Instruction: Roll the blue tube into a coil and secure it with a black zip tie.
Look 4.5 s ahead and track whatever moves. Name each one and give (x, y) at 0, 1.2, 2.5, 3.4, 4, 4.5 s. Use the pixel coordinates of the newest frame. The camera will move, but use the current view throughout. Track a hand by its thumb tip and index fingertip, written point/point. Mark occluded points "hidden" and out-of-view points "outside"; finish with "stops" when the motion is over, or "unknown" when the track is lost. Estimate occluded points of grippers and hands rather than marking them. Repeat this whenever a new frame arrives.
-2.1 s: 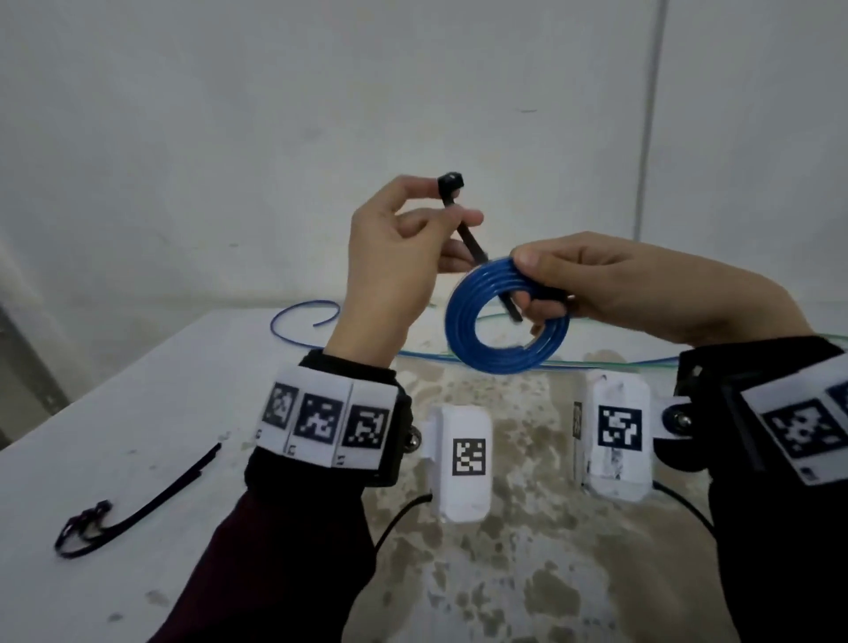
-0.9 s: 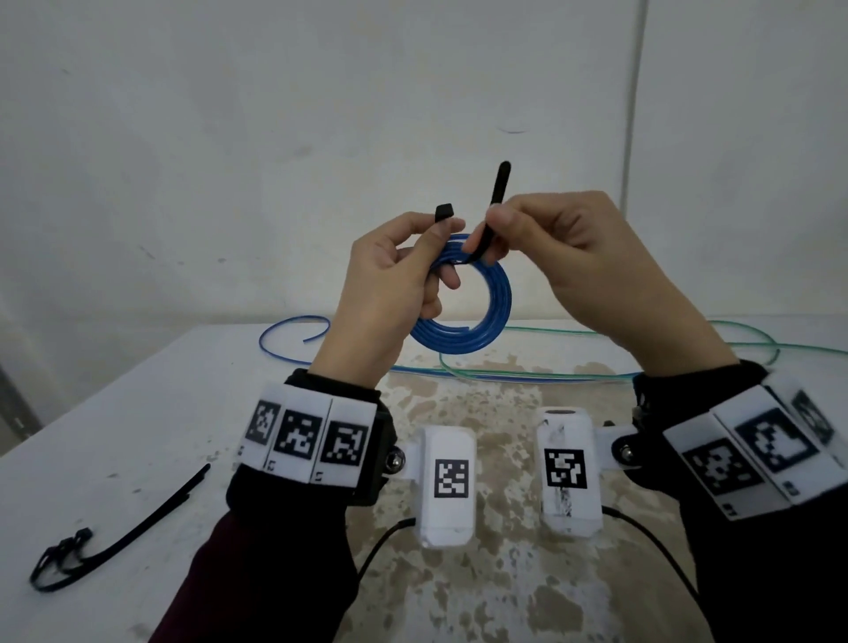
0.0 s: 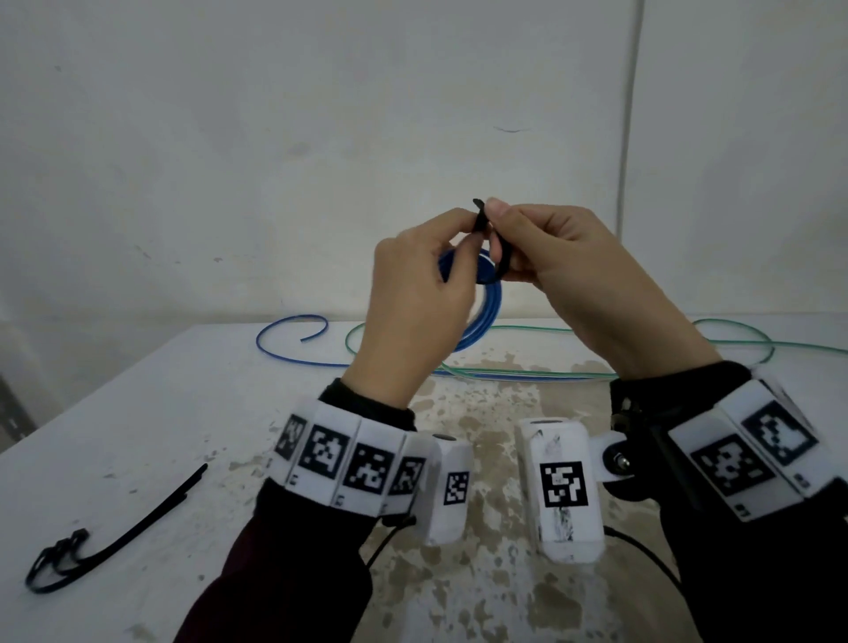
blue tube coil: (466, 294) (493, 319) (474, 336) (479, 352) (474, 307) (536, 345)
black zip tie: (501, 259) (528, 238) (509, 276) (541, 297) (497, 230) (560, 279)
left hand: (469, 231)/(492, 241) (502, 242)/(525, 259) (519, 258)/(518, 289) (544, 286)/(541, 317) (473, 265)/(485, 267) (525, 294)/(535, 310)
right hand: (489, 201)/(490, 262) (524, 182)/(508, 201) (544, 142)/(568, 194) (523, 171)/(551, 221) (497, 276)/(488, 287) (552, 316)/(544, 314)

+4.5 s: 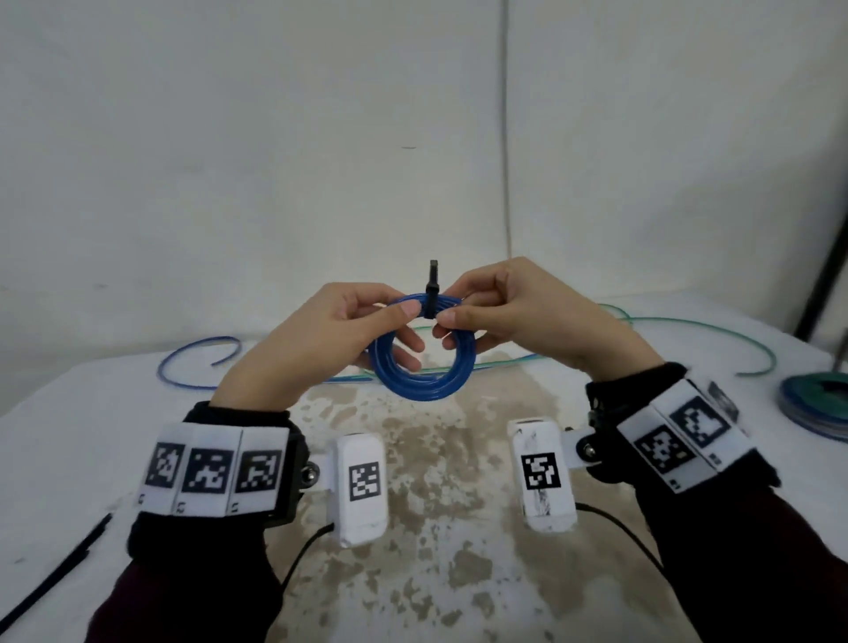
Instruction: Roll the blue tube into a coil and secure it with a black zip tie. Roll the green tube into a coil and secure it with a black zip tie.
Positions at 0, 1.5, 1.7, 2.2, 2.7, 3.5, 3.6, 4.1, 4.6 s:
blue tube coil: (421, 347) outside outside (845, 377) (835, 370) hidden hidden hidden hidden
black zip tie: (432, 292) outside outside outside outside hidden hidden hidden hidden
green tube: (504, 361) (504, 361) (504, 361) (504, 361) (504, 361) (437, 224) (434, 203) (383, 226) (402, 203)
left hand: (416, 303)/(428, 315) (626, 390)/(644, 392) (626, 390)/(642, 391) (629, 390)/(647, 391) (505, 331)/(514, 349) (363, 293)/(359, 286) (365, 277)/(379, 284) (362, 260)/(369, 278) (352, 251)/(368, 275)
right hand: (442, 319)/(436, 317) outside outside (785, 346)/(789, 353) (507, 327)/(505, 311) (468, 234)/(461, 243) (471, 225)/(459, 227) (414, 234)/(402, 252) (455, 227)/(432, 252)

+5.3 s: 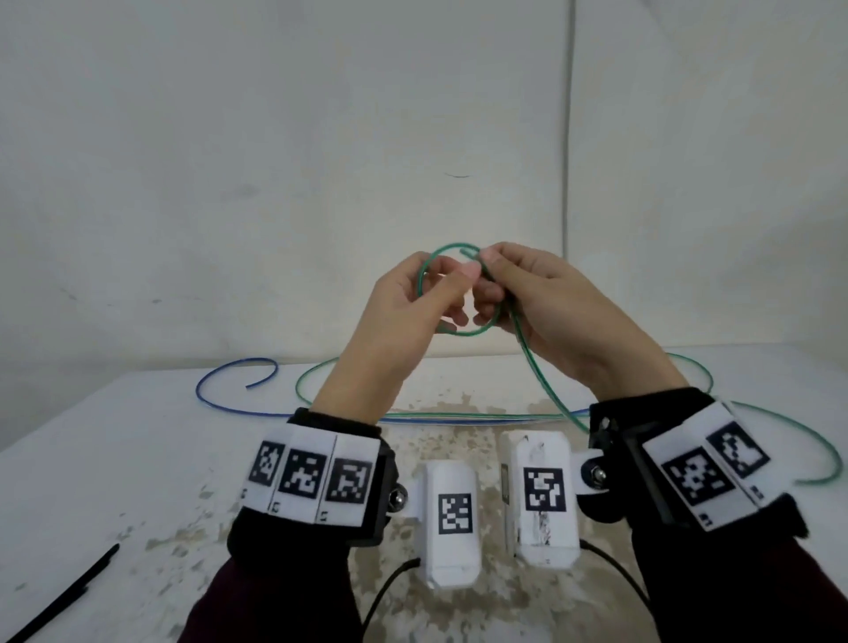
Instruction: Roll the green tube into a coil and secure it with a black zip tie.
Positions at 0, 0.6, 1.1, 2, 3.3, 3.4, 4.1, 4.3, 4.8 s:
green tube: (466, 286) (450, 303) (430, 281) (448, 310) (454, 303) (448, 304) (441, 292) (438, 278) (451, 276)
left hand: (478, 269)/(468, 281) (432, 268)/(418, 312) (388, 231)/(396, 277) (430, 268)/(439, 302) (437, 258)/(440, 300) (435, 265)/(442, 299) (412, 251)/(422, 281) (408, 236)/(421, 269) (424, 241)/(429, 271)
right hand: (480, 250)/(469, 278) (482, 259)/(466, 290) (445, 275)/(435, 306) (468, 271)/(453, 312) (465, 264)/(458, 296) (463, 261)/(454, 295) (458, 258)/(435, 288) (465, 261)/(438, 290) (476, 246)/(479, 280)

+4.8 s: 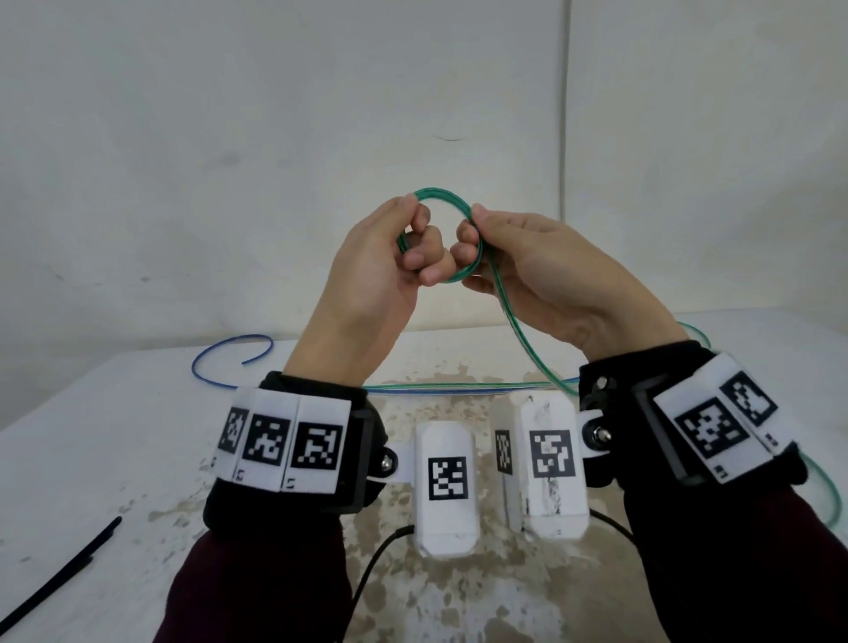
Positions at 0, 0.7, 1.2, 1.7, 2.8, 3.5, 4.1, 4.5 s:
green tube: (441, 236) (461, 266) (446, 255) (464, 280) (475, 304) (464, 274) (429, 255) (431, 253)
left hand: (413, 202)/(418, 232) (438, 217)/(443, 260) (425, 200)/(430, 249) (454, 217)/(450, 265) (456, 238)/(480, 292) (447, 215)/(442, 266) (405, 190)/(396, 245) (406, 183)/(394, 240)
right hand: (468, 207)/(471, 241) (463, 208)/(469, 254) (469, 212)/(448, 257) (462, 215)/(462, 260) (456, 240)/(483, 286) (460, 210)/(472, 263) (453, 213)/(434, 255) (456, 203)/(437, 252)

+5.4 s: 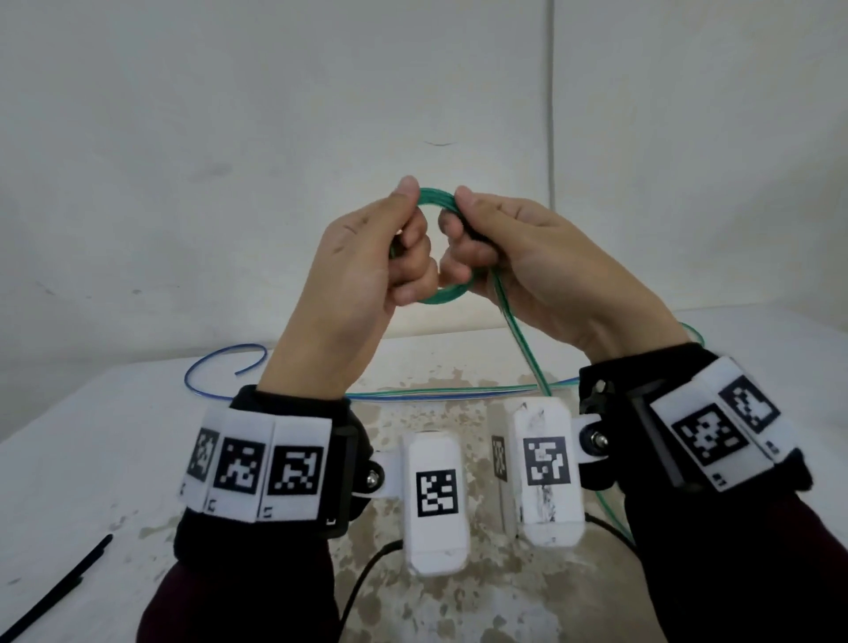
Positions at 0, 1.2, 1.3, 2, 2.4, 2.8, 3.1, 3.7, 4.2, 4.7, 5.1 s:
green tube: (437, 247) (442, 254) (442, 276) (445, 253) (434, 256) (432, 260) (433, 272) (441, 263) (434, 255) (438, 267) (424, 249)
left hand: (409, 186)/(405, 245) (416, 204)/(432, 252) (429, 220)/(430, 276) (408, 191)/(428, 247) (406, 190)/(401, 251) (407, 199)/(399, 254) (418, 202)/(405, 261) (420, 209)/(405, 262) (410, 193)/(402, 249) (420, 207)/(409, 266) (401, 189)/(398, 250)
right hand: (456, 192)/(451, 239) (463, 198)/(464, 245) (450, 214)/(457, 263) (459, 189)/(439, 245) (454, 199)/(442, 248) (452, 200)/(438, 252) (446, 203)/(441, 258) (456, 196)/(461, 251) (459, 193)/(451, 246) (452, 200)/(450, 254) (458, 200)/(440, 236)

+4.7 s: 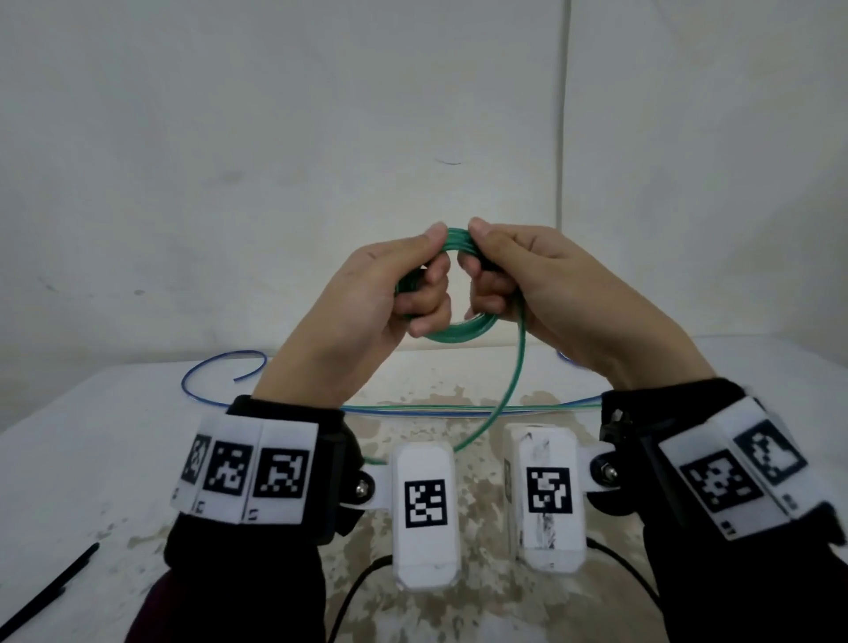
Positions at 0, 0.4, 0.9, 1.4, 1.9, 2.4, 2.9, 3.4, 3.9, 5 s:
green tube: (453, 285) (441, 267) (416, 252) (406, 233) (436, 305) (416, 238) (451, 317) (411, 237) (449, 301) (232, 425)
left hand: (438, 225)/(426, 283) (421, 207)/(415, 267) (387, 189)/(383, 242) (359, 172)/(373, 233) (433, 251)/(419, 301) (369, 177)/(383, 237) (439, 255)/(436, 308) (359, 186)/(383, 233) (437, 257)/(453, 293) (89, 500)/(64, 528)
right hand: (470, 220)/(466, 272) (476, 220)/(457, 255) (439, 264)/(421, 247) (458, 224)/(430, 255) (446, 232)/(443, 290) (468, 224)/(431, 250) (458, 237)/(452, 271) (462, 223)/(429, 256) (460, 233)/(460, 286) (247, 341)/(249, 400)

